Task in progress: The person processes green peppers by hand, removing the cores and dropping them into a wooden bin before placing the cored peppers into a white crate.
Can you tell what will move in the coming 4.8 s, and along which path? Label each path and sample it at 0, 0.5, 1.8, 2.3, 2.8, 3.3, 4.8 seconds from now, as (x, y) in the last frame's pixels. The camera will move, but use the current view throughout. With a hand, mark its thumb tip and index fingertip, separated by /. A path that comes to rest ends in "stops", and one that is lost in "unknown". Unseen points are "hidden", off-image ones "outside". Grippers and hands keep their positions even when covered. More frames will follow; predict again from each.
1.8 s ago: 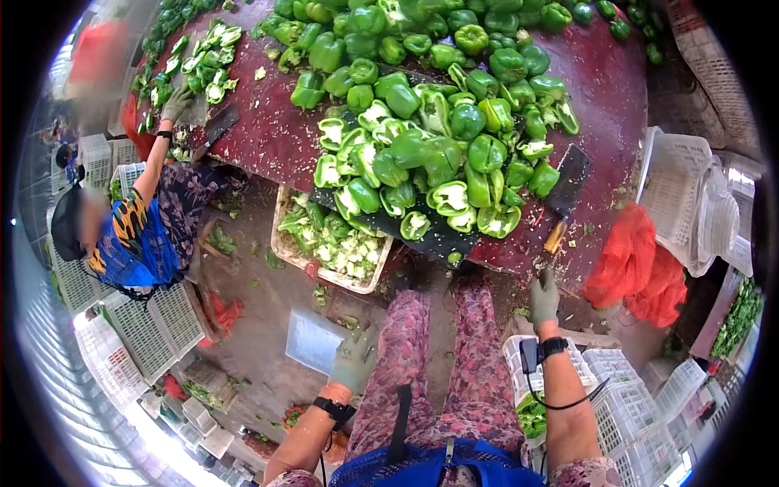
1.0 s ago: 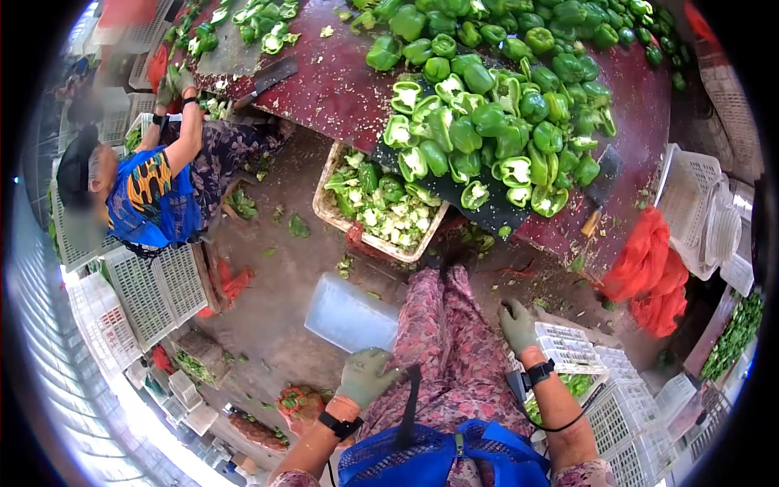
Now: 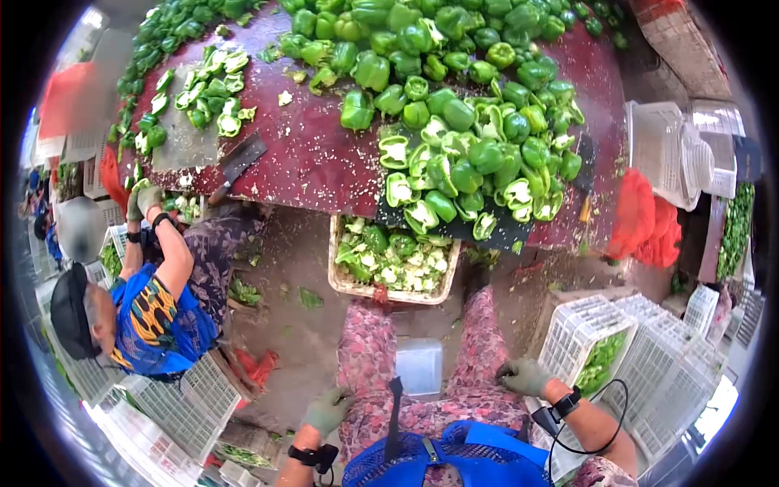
left hand: (352, 403)/(351, 400) (345, 443)/(355, 439) (411, 335)/(410, 325) (406, 331)/(404, 319) (405, 342)/(400, 326) (398, 318)/(388, 306) (371, 303)/(387, 279)
right hand: (505, 381)/(503, 378) (450, 405)/(440, 405) (409, 319)/(408, 309) (398, 319)/(404, 303) (393, 324)/(394, 312) (407, 312)/(401, 305) (457, 332)/(467, 322)

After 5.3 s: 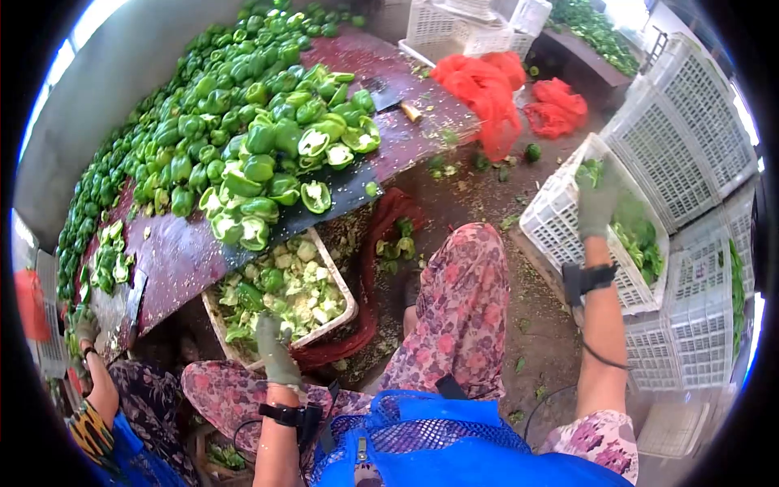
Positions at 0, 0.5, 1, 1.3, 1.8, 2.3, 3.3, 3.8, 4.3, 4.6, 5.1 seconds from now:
light green pepper half: hidden (407, 245) (412, 237) (426, 178) (311, 268) (259, 305) (257, 312) (261, 315) (277, 319) (281, 322) (296, 328)
left hand: (263, 322)/(264, 312) (307, 316)/(299, 302) (311, 310)/(304, 297) (318, 288)/(313, 267) (316, 290)/(287, 231) (256, 319)/(267, 297) (259, 334)/(264, 317) (246, 311)/(233, 304) (263, 317)/(255, 304) (273, 317)/(267, 312) (286, 332)/(282, 323)
right hand: (583, 171)/(603, 157) (423, 246)/(426, 237) (417, 236)/(416, 232) (434, 184)/(422, 181) (337, 262)/(321, 258) (265, 304)/(258, 279) (257, 308)/(261, 289) (270, 295)/(253, 300) (284, 326)/(265, 301) (281, 319)/(268, 309) (297, 347)/(289, 341)

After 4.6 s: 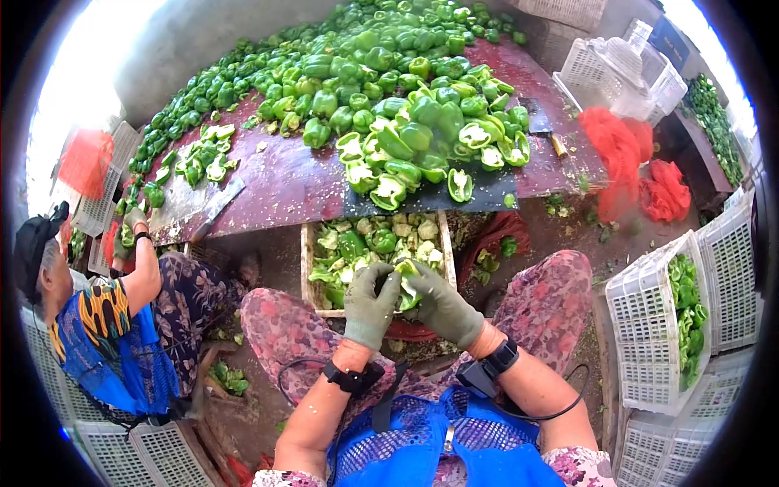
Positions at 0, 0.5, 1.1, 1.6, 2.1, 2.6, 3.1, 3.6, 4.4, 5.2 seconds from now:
light green pepper half: (407, 285) (415, 296) (409, 277) (402, 279) (633, 225) hidden hidden hidden hidden hidden
dark green pepper half: (508, 246) (508, 246) (508, 246) (508, 246) (508, 246) (508, 246) (528, 236) (560, 220) hidden (352, 292)
left hand: (398, 278)/(390, 271) (401, 296)/(401, 287) (336, 257)/(332, 256) (387, 274)/(391, 278) (361, 270)/(351, 256) (387, 277)/(379, 256) (393, 274)/(391, 257) (422, 258)/(427, 236) (422, 292)/(408, 247) (358, 303)/(348, 276)
right hand: (410, 282)/(395, 269) (405, 314)/(397, 306) (410, 277)/(402, 274) (403, 282)/(400, 274) (628, 241)/(627, 232) (548, 260)/(559, 248) (499, 248)/(508, 234) (574, 220)/(557, 207) (422, 273)/(412, 254) (342, 309)/(345, 285)

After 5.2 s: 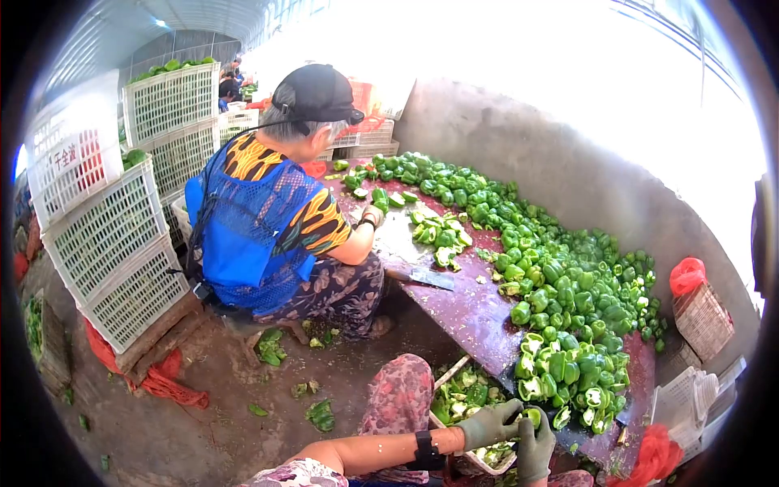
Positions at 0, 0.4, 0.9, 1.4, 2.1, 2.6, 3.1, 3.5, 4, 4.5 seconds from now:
dark green pepper half: (531, 419) (520, 418) (518, 443) (518, 425) (517, 435) (522, 429) (531, 424) (511, 429) (505, 446) hidden
left hand: (522, 426)/(521, 411) (509, 426)/(506, 423) (524, 436)/(528, 434) (521, 430)/(518, 429) (520, 438)/(517, 433) (520, 442)/(517, 432) (521, 417)/(516, 417) (518, 421)/(517, 421) (521, 439)/(519, 434) (485, 381)/(491, 361)
right hand: (526, 422)/(527, 413) (519, 422)/(520, 414) (549, 417)/(540, 414) (529, 411)/(521, 407) (533, 417)/(524, 419) (536, 415)/(525, 417) (545, 419)/(531, 422) (524, 420)/(513, 417) (496, 443)/(513, 426) unknown

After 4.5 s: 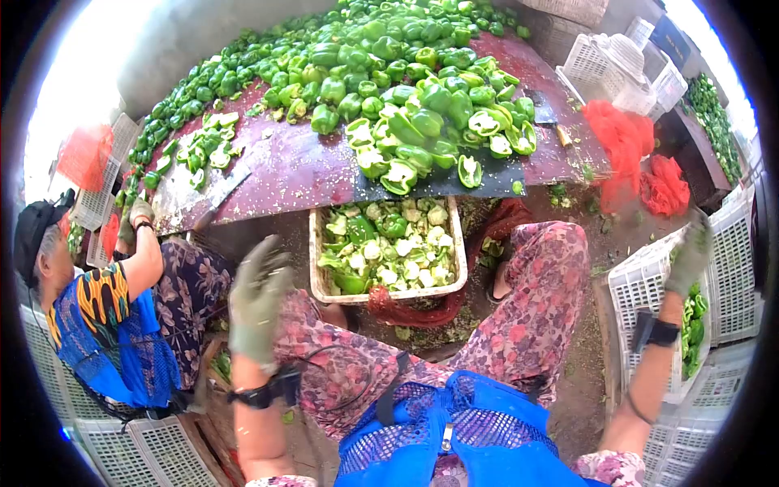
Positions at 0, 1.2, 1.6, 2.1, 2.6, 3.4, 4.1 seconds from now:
green pepper piece: (351, 282) (466, 167) hidden hidden hidden hidden hidden
wide green pepper half with white core: (399, 178) (399, 178) (399, 178) (398, 181) (388, 180) (410, 214) (405, 215)
left hand: (285, 272)/(273, 241) (359, 192)/(364, 189) (350, 188)/(354, 185) (346, 185)/(352, 184) (364, 197)/(365, 192) (408, 230)/(403, 199) (395, 233)/(393, 216)
right hand: (689, 218)/(699, 211) (514, 197)/(512, 191) (542, 168)/(540, 160) (413, 187)/(404, 180) (406, 201)/(400, 182) (401, 192)/(403, 177) (404, 204)/(395, 196)

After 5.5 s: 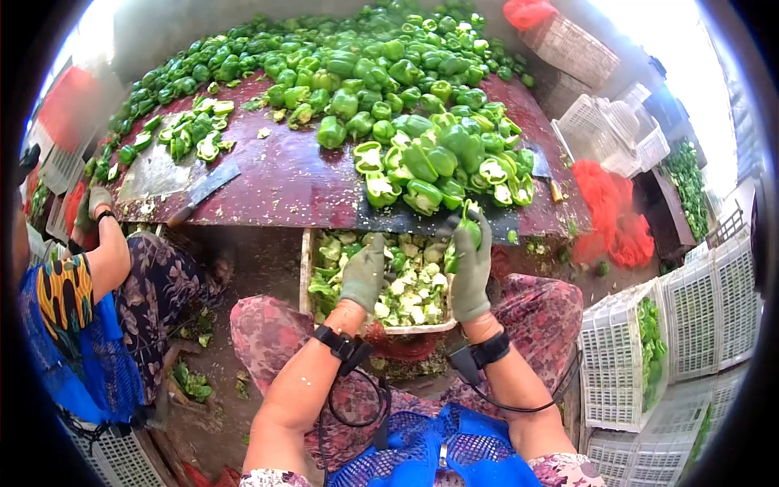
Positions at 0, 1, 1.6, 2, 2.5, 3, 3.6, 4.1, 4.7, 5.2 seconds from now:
small green pepper half: hidden (471, 214) (425, 265) (423, 284) (427, 298) (422, 275) (559, 281) hidden hidden hidden
glossy green pepper half: (421, 196) (421, 196) (421, 196) (421, 196) (421, 196) (421, 196) (421, 196) (421, 196) (408, 219) (405, 235)
left hand: (383, 233)/(391, 253) (392, 244)/(390, 246) (438, 273)/(434, 252) (426, 305)/(429, 273) (440, 320)/(440, 300) (430, 273)/(427, 268) (405, 273)/(394, 261) (417, 267)/(404, 254) (414, 252)/(403, 222) (423, 257)/(406, 229)
right hand: (450, 235)/(456, 216) (468, 228)/(478, 214) (440, 272)/(434, 258) (421, 278)/(425, 256) (425, 274)/(419, 267) (446, 264)/(436, 252) (586, 272)/(579, 269) (533, 226)/(540, 206) (419, 224)/(426, 212) (426, 233)/(430, 221)

